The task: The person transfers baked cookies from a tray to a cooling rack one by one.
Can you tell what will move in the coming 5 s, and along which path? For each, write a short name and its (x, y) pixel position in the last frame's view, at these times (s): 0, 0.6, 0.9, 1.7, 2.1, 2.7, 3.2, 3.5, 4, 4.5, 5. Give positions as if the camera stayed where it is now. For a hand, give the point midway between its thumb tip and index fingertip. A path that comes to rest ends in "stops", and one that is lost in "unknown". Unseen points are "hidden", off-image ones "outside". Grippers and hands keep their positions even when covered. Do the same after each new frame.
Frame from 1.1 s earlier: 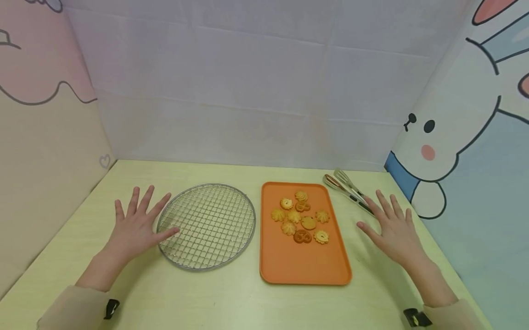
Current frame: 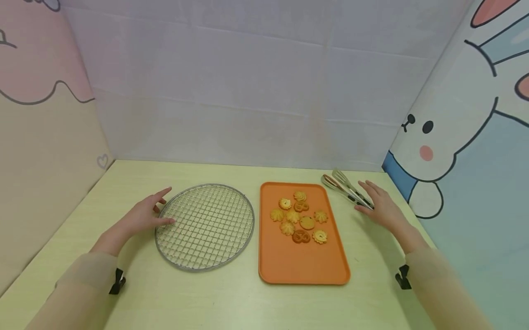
metal tongs: (350, 191) (350, 191) (350, 191) (350, 190) (350, 189) (351, 184) (349, 179) (343, 180) (337, 187) (334, 206) (332, 221)
right hand: (356, 195) (357, 197) (358, 197) (354, 195) (354, 194) (355, 189) (352, 185) (345, 186) (338, 192) (333, 211) (329, 225)

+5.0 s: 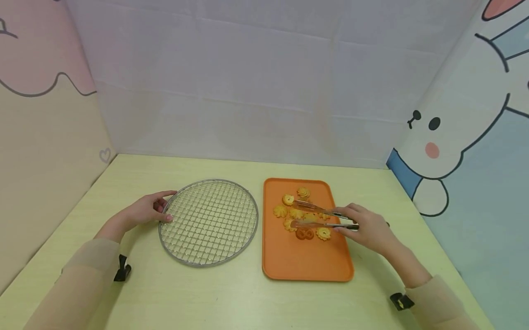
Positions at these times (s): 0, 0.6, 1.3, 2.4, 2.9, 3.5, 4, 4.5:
metal tongs: (337, 219) (334, 225) (332, 226) (329, 224) (329, 224) (328, 221) (322, 209) (307, 197)
golden swirl cookie: (289, 225) (289, 225) (289, 225) (288, 220) (288, 220) (287, 217) (279, 203) (264, 190)
right hand: (333, 222) (327, 228) (325, 229) (325, 227) (324, 227) (322, 224) (317, 212) (305, 201)

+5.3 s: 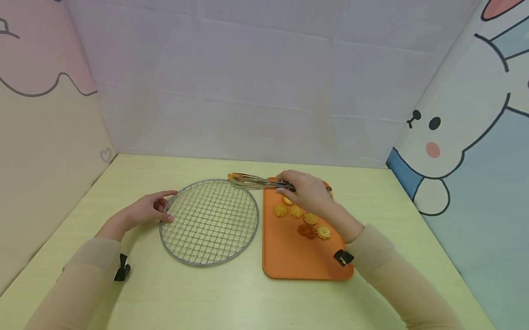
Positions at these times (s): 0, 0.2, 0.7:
metal tongs: (276, 184) (269, 185) (255, 181)
golden swirl cookie: (234, 178) (228, 178) (216, 175)
right hand: (274, 187) (268, 187) (254, 185)

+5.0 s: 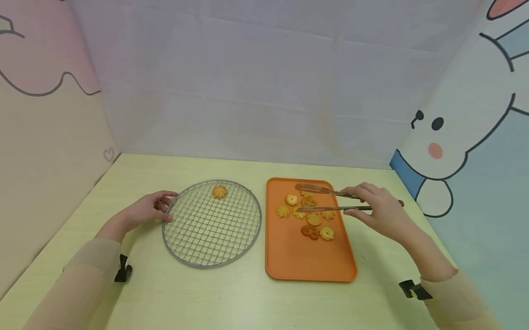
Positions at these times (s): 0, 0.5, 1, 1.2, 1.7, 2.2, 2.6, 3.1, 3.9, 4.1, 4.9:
metal tongs: (346, 201) (363, 216) (372, 224) (373, 227) (369, 228) (368, 227) (367, 227) (368, 223) (368, 221) (366, 219) (341, 202)
pale flower-shaped ring cookie: (326, 234) (326, 234) (326, 234) (326, 234) (326, 234) (326, 234) (326, 230) (327, 226) (327, 220) (325, 218) (299, 203)
right hand: (343, 205) (360, 219) (368, 227) (367, 229) (363, 229) (362, 229) (363, 228) (364, 226) (363, 223) (361, 221) (338, 205)

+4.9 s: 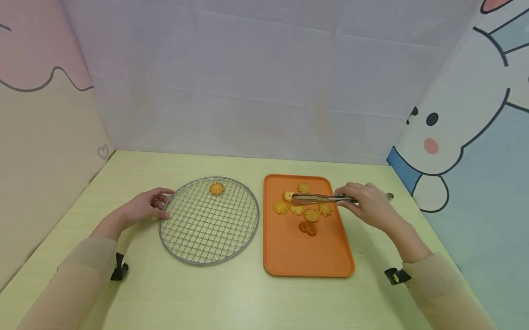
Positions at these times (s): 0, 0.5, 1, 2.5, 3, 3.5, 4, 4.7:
metal tongs: (339, 198) (321, 189) (300, 179) (268, 185) (268, 189) (269, 192) (279, 187) (297, 186)
pale flower-shaped ring cookie: (298, 200) (280, 190) (258, 183) (235, 189) (234, 193) (232, 197) stops
right hand: (336, 201) (317, 193) (297, 182) (264, 187) (263, 191) (265, 194) (273, 190) (292, 187)

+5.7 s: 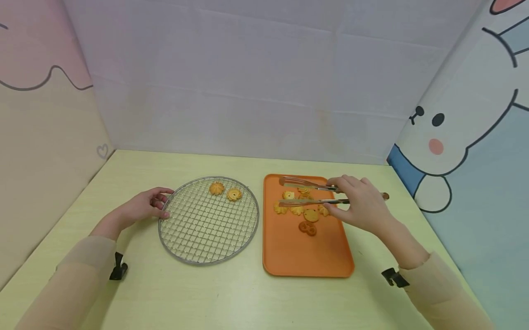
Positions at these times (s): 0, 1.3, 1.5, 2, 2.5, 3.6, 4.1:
metal tongs: (331, 194) (344, 225) stops
right hand: (323, 195) (339, 227) stops

